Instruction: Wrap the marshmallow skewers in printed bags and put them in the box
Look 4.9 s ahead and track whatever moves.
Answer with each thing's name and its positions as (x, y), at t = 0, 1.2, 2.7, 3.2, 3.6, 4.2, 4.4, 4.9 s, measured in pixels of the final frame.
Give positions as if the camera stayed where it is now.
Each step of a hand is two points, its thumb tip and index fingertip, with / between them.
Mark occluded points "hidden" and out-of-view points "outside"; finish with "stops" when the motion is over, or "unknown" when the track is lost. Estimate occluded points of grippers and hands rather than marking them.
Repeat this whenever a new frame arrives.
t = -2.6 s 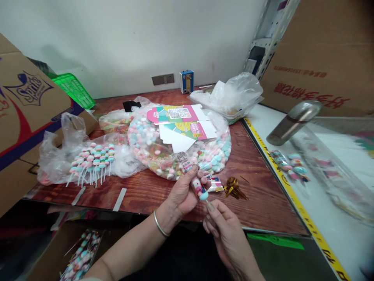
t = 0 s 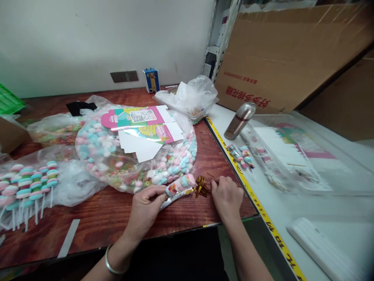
pastel marshmallow skewer: (179, 186) (189, 178) (184, 172) (183, 173) (188, 176) (184, 172) (188, 175) (189, 177)
clear printed candy bag: (179, 186) (190, 177) (185, 170) (185, 171) (190, 173) (186, 170) (190, 174) (191, 175)
gold twist tie: (212, 177) (177, 191) (179, 192) (177, 194) (179, 192) (175, 190) (177, 190) (178, 192)
left hand: (167, 193)/(170, 192) (177, 188)/(179, 186) (180, 191)/(184, 193) (175, 187)/(183, 191) (177, 195)/(182, 188) (174, 190)/(182, 186) (175, 196)/(183, 183) (176, 198)/(181, 180)
right hand: (215, 181)/(217, 185) (180, 194)/(181, 194) (182, 190)/(182, 192) (179, 191)/(180, 195) (181, 192)/(181, 194) (177, 191)/(175, 189) (176, 193)/(176, 193) (178, 193)/(179, 196)

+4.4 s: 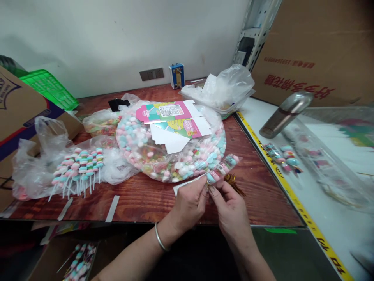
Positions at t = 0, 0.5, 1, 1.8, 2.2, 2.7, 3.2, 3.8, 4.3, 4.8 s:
pastel marshmallow skewer: (221, 170) (221, 172) (230, 173) (202, 206) (210, 225) (78, 265) hidden hidden hidden hidden
clear printed candy bag: (223, 169) (224, 171) (233, 171) (201, 208) (210, 225) (79, 263) hidden hidden hidden hidden
gold twist tie: (208, 183) (208, 185) (218, 188) (220, 204) hidden hidden hidden hidden hidden hidden
clear printed candy bag: hidden hidden hidden hidden hidden hidden (195, 187) (216, 173) (194, 184) (192, 187)
left hand: (206, 188)/(214, 178) (206, 191)/(212, 174) (187, 171)/(215, 183) (197, 184)/(223, 191) (211, 225)/(224, 223) (84, 251)/(88, 255) (168, 216)/(173, 211) (198, 196)/(200, 177) (191, 175)/(194, 176) (180, 174)/(181, 176)
right hand: (208, 185)/(207, 186) (209, 186)/(209, 189) (221, 189)/(218, 191) (223, 207)/(218, 208) (198, 209)/(195, 214) (213, 180)/(217, 178) (210, 179)/(208, 178) (234, 172)/(235, 165) (206, 186)/(207, 180) (217, 188)/(213, 187)

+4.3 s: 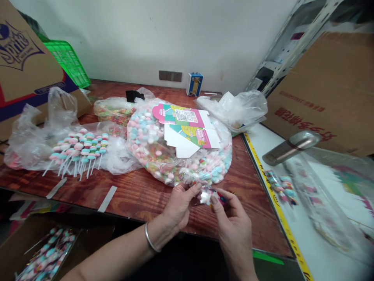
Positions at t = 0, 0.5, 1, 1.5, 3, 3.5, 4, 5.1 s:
clear printed candy bag: (203, 193) (199, 195) (196, 194) (105, 172) (167, 174) (185, 184) (193, 190) (200, 200)
left hand: (203, 183)/(203, 185) (190, 179)/(188, 181) (192, 185)/(192, 184) (99, 167)/(98, 171) (169, 167)/(165, 167) (188, 169)/(186, 172) (197, 175)/(194, 179) (207, 184)/(203, 188)
right hand: (214, 197)/(215, 191) (226, 202)/(220, 200) (203, 201)/(201, 194) (129, 166)/(131, 164) unknown

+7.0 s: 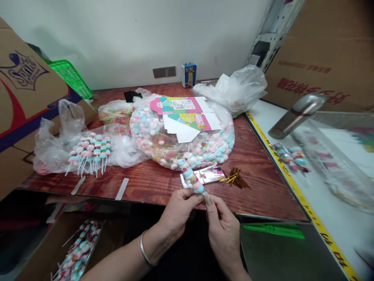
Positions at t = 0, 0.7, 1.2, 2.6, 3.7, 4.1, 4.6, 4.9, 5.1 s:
clear printed candy bag: (192, 180) (192, 169) (206, 171) (217, 170) (224, 176) (215, 179) (156, 210) hidden hidden
pastel marshmallow skewer: (193, 181) (192, 170) (205, 173) (216, 172) (222, 178) (214, 183) (156, 210) hidden hidden
gold twist tie: hidden hidden (251, 185) (206, 184) (211, 191) (208, 199) hidden hidden hidden
left hand: (207, 194)/(210, 193) (197, 179)/(198, 183) (200, 178)/(199, 179) (208, 180)/(207, 182) (212, 188)/(221, 179) (204, 183)/(223, 189) (158, 206)/(163, 209) unknown
right hand: (208, 198)/(203, 198) (239, 191)/(234, 191) (256, 183)/(253, 186) (208, 187)/(208, 190) (212, 189)/(210, 186) (212, 203)/(210, 208) (212, 186)/(208, 187) (219, 171)/(223, 168) (215, 169)/(218, 172)

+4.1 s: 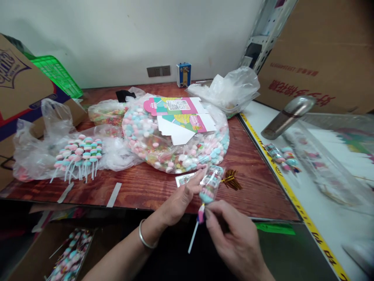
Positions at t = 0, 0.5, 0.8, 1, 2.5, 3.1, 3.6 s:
clear printed candy bag: (210, 184) (150, 219) hidden hidden hidden hidden hidden
pastel marshmallow skewer: (209, 188) (150, 219) hidden hidden hidden hidden hidden
clear printed candy bag: hidden hidden (198, 179) (196, 179) (201, 182) (184, 177) (114, 173)
left hand: (200, 189)/(219, 195) (151, 214)/(157, 216) unknown
right hand: (207, 210)/(206, 215) (207, 191)/(203, 191) (214, 173)/(218, 170) (211, 172)/(213, 175) (209, 186)/(210, 194) (195, 180)/(196, 175) (131, 165)/(133, 161)

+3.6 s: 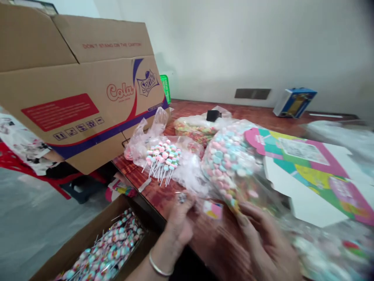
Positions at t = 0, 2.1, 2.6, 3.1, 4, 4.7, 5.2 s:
clear printed candy bag: (202, 205) outside outside outside outside outside outside
left hand: (195, 196)/(192, 201) outside outside outside outside outside outside

